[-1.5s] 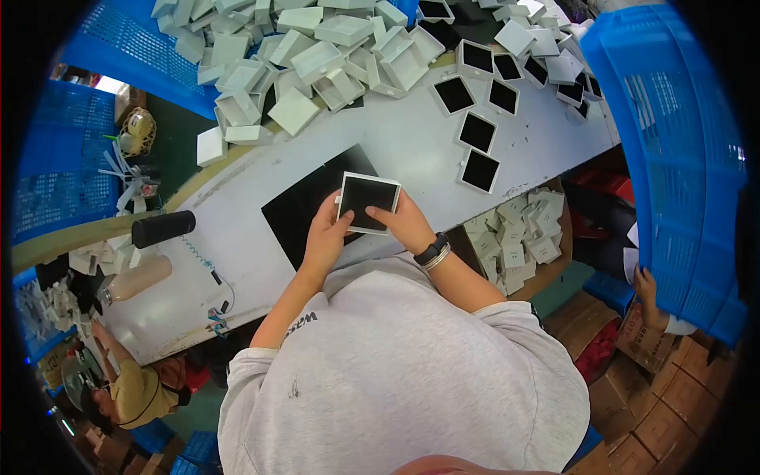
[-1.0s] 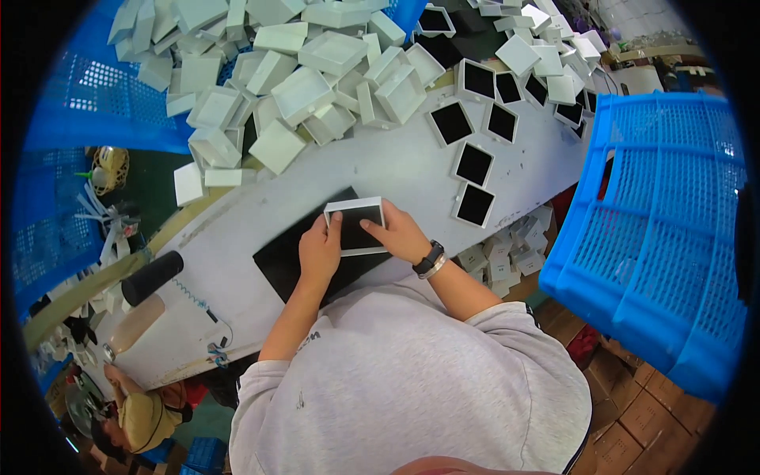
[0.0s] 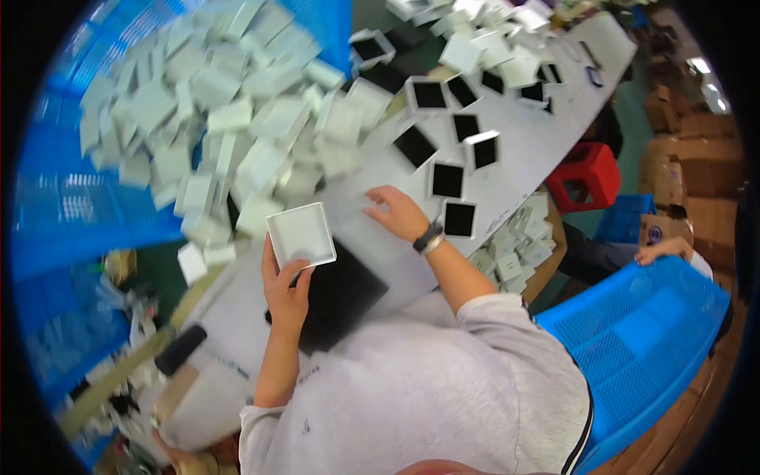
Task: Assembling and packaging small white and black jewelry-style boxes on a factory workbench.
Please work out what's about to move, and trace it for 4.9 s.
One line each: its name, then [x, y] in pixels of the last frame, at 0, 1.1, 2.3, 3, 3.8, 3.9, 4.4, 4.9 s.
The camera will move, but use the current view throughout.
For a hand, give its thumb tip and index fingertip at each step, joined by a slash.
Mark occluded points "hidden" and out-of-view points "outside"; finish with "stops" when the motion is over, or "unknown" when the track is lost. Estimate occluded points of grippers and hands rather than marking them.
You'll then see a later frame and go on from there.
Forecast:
white box tray: [300, 236] [302, 322] [329, 317] [424, 203] stops
black foam insert: hidden [312, 311] [330, 319] [424, 203] stops
white box tray: [258, 216] [258, 216] [258, 216] [259, 211] [320, 313] [318, 315] [335, 314] [375, 244]
black foam insert: hidden hidden hidden hidden [328, 304] [319, 316] [335, 317] [375, 245]
left hand: [307, 267]/[305, 265] [329, 315]/[308, 307] [332, 295]/[315, 280] [275, 225]/[243, 201] [318, 312]/[314, 298] [309, 317]/[304, 300] [341, 314]/[320, 300] [300, 302]/[274, 291]
right hand: [368, 210]/[370, 196] [334, 284]/[341, 278] [351, 297]/[341, 276] [392, 236]/[390, 232] [332, 287]/[330, 269] [324, 303]/[318, 274] [338, 293]/[333, 269] [392, 249]/[394, 249]

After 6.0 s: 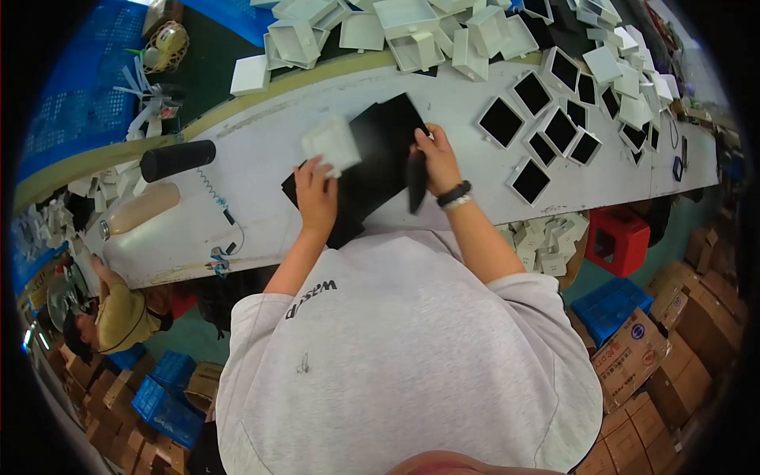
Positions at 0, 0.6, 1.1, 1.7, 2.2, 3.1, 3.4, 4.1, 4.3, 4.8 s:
white box tray: [331, 146] [368, 167] [374, 162] [370, 162] [370, 164] [527, 126] stops
black foam insert: [416, 178] [372, 167] [374, 162] [369, 162] [370, 164] [527, 126] stops
white box tray: [249, 75] [249, 75] [249, 75] [249, 75] [249, 75] [269, 117] [323, 184] [340, 229] [332, 229] [342, 218]
black foam insert: hidden hidden hidden hidden hidden [458, 191] [348, 178] [345, 228] [337, 230] [346, 219]
left hand: [335, 178]/[330, 169] [373, 198]/[354, 143] [370, 182]/[366, 150] [366, 183]/[358, 156] [367, 180]/[367, 160] [241, 133]/[276, 108] [303, 199]/[338, 167] [333, 201]/[327, 181] [317, 205]/[315, 189] [331, 199]/[328, 181]
right hand: [418, 130]/[415, 128] [388, 172]/[400, 176] [389, 176]/[404, 163] [394, 164]/[404, 163] [394, 161]/[409, 164] [468, 185]/[468, 157] [365, 173]/[368, 145] [348, 217]/[342, 191] [352, 214]/[346, 193] [362, 229]/[371, 177]

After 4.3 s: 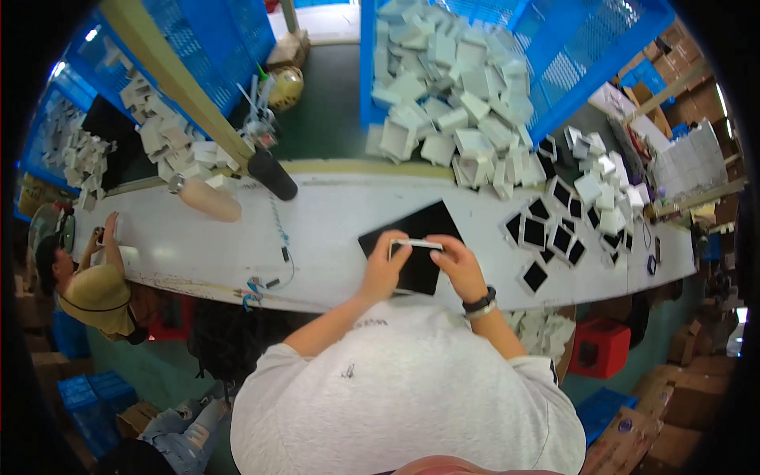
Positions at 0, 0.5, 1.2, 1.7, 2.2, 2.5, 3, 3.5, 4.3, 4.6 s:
white box tray: [416, 264] [416, 263] [439, 254] [522, 226] [532, 230] stops
black foam insert: [416, 267] [416, 266] [438, 255] [522, 227] [532, 230] stops
white box tray: [473, 144] [473, 144] [473, 144] [473, 144] [470, 142] [444, 204] [436, 212] [431, 216] [441, 225] [453, 224]
black foam insert: hidden hidden hidden hidden hidden [391, 257] [417, 238] [432, 217] [441, 225] [452, 228]
left hand: [406, 245]/[403, 237] [411, 248]/[409, 236] [428, 268]/[434, 223] [450, 240]/[443, 217] [387, 262]/[376, 228] [384, 259]/[375, 243] [404, 234]/[393, 223] [427, 241]/[417, 195] [431, 234]/[434, 208] [445, 228]/[434, 228]
right hand: [432, 256]/[429, 242] [427, 276]/[440, 241] [448, 273]/[461, 237] [525, 238]/[530, 229] [468, 161]/[470, 147] [443, 225]/[440, 218] [427, 245]/[429, 224] [437, 212]/[447, 196] [448, 208]/[451, 204] [455, 213]/[460, 204]

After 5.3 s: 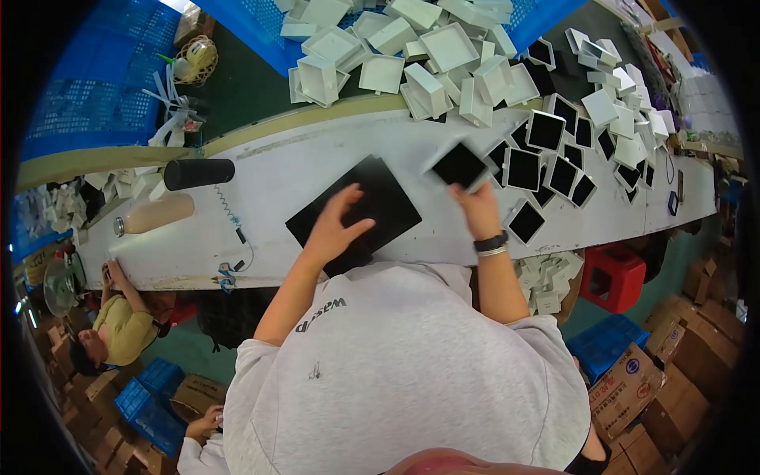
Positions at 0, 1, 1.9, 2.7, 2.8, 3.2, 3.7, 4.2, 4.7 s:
white box tray: hidden [368, 210] [358, 190] [445, 199] [452, 203] [479, 222] [510, 226] [523, 220] [550, 226]
black foam insert: hidden hidden [372, 179] [451, 201] [457, 205] [483, 225] [514, 229] [527, 225] [554, 229]
stack of black foam sheets: [356, 214] [356, 214] [356, 214] [356, 214] [356, 214] [356, 214] [356, 214] [356, 214] [390, 211]
left hand: [369, 223]/[356, 190] [330, 226]/[320, 206] [368, 216]/[330, 176] [441, 229]/[431, 176] [449, 234]/[437, 180] [473, 224]/[460, 204] [505, 216]/[496, 201] [532, 210]/[513, 203] [482, 185]/[461, 168]
right hand: [450, 189]/[456, 172] [357, 263]/[357, 239] [376, 179]/[374, 156] [465, 190]/[465, 174] [476, 190]/[465, 178] [495, 216]/[489, 195] [525, 232]/[524, 207] [537, 233]/[537, 198] [563, 222]/[565, 211]

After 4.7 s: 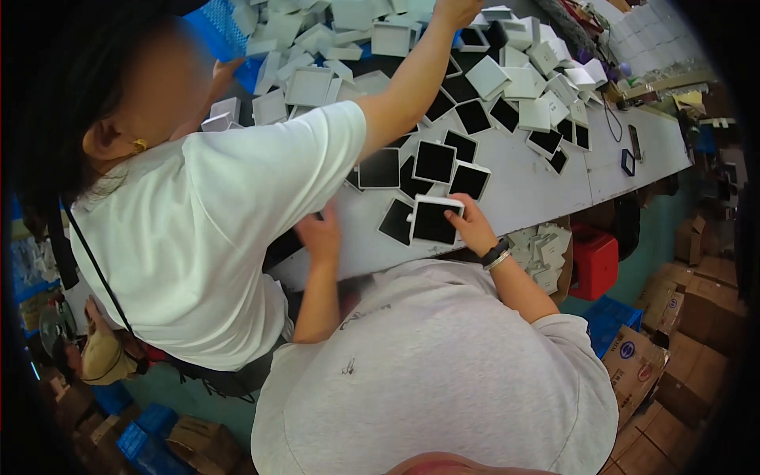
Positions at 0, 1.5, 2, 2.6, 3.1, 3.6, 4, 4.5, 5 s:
white box tray: [436, 221] [516, 185] [520, 181] [513, 174] [483, 189] [479, 183] [580, 166] [580, 161] [588, 158]
black foam insert: [436, 223] [517, 184] [521, 180] [516, 173] [486, 189] [481, 183] [580, 166] [580, 161] [588, 158]
stack of black foam sheets: [285, 241] [371, 190] [422, 185] [430, 180] [436, 178] [436, 178] [419, 184] [437, 178] [440, 187]
left hand: [330, 198]/[305, 189] [363, 170]/[324, 166] [415, 174]/[381, 157] [425, 179]/[385, 164] [466, 188]/[453, 175] [476, 196]/[461, 182] [380, 185]/[347, 181] [421, 185]/[375, 177] [425, 190]/[409, 188]
right hand: [444, 213]/[446, 200] [525, 186]/[524, 171] [529, 181]/[529, 168] [523, 177]/[514, 153] [494, 177]/[484, 156] [492, 195]/[483, 176] [577, 177]/[572, 178] [577, 174]/[575, 174] [509, 137]/[509, 127]

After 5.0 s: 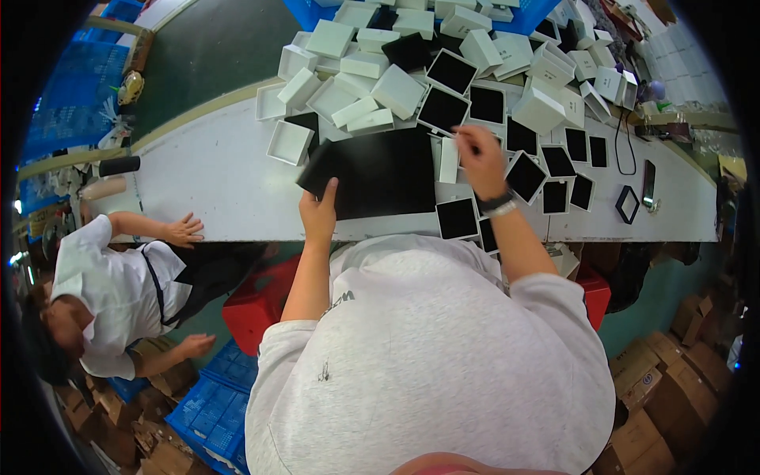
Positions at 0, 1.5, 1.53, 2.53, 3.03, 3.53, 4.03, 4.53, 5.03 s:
white box tray: hidden [384, 181] [386, 182] [368, 183] [365, 171] [363, 162] [372, 167] [381, 164] [365, 174]
black foam insert: [323, 170] [407, 186] [408, 187] [369, 189] [367, 181] [366, 170] [375, 176] [382, 174] [366, 176]
left hand: [338, 181]/[327, 175] [383, 200]/[367, 153] [384, 203]/[370, 154] [356, 193]/[337, 151] [350, 178]/[340, 166] [353, 174]/[335, 168] [360, 172]/[347, 162] [365, 163]/[362, 157] [353, 154]/[354, 147]
right hand: [456, 139]/[460, 126] [416, 174]/[425, 170] [414, 176]/[424, 169] [384, 182]/[398, 147] [385, 192]/[389, 166] [388, 178]/[386, 154] [393, 162]/[394, 158] [398, 158]/[395, 149] [377, 171]/[384, 146]

